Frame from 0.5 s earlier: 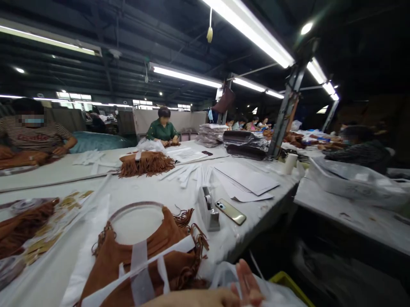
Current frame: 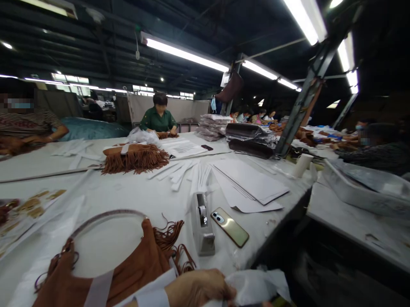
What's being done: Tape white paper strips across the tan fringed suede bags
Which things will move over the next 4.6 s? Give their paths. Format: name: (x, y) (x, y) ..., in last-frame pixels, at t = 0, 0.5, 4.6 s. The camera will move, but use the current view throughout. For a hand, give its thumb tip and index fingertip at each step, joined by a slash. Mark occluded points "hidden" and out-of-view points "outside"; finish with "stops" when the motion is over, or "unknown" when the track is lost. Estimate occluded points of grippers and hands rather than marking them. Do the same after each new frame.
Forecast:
bunch of white paper strips: (250, 290) (232, 287) (234, 280)
left hand: (231, 301)/(232, 299) (222, 299)/(221, 292) (224, 278)/(211, 259)

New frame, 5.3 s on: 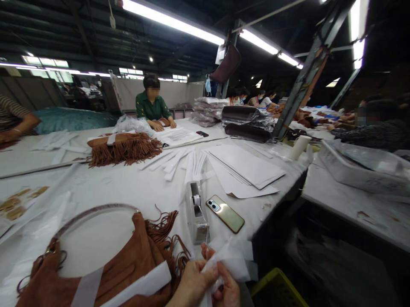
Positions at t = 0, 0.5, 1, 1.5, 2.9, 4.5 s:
bunch of white paper strips: (227, 264) (219, 264) (217, 272) outside outside outside
piece of clear tape: hidden hidden (205, 238) (208, 267) (203, 243) (222, 266)
left hand: (221, 265)/(218, 274) (213, 273)/(209, 259) (208, 262)/(208, 235) outside outside outside
right hand: (217, 260)/(208, 253) (221, 277)/(221, 243) (222, 258)/(222, 268) outside (202, 238)/(203, 245) (219, 278)/(217, 265)

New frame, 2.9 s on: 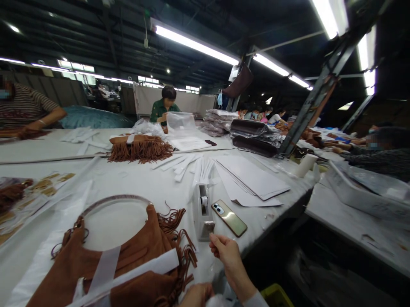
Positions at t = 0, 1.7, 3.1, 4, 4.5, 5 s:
bunch of white paper strips: (219, 301) outside outside outside outside outside
piece of clear tape: (210, 238) (228, 255) hidden hidden hidden hidden
right hand: (210, 232)/(209, 240) (226, 261)/(223, 255) outside outside outside outside

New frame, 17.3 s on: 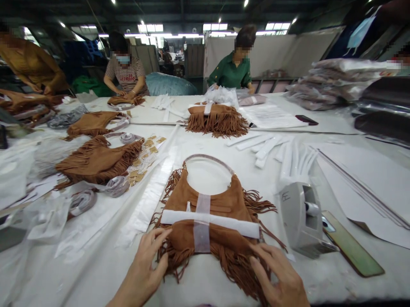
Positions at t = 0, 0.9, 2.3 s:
tan fringed suede bag: (204, 223) (207, 218) (211, 218)
left hand: (163, 254)/(173, 230) (198, 220)/(197, 223) (205, 222)/(204, 227)
right hand: (249, 261)/(248, 247) (212, 225)/(214, 216) (209, 225)/(207, 211)

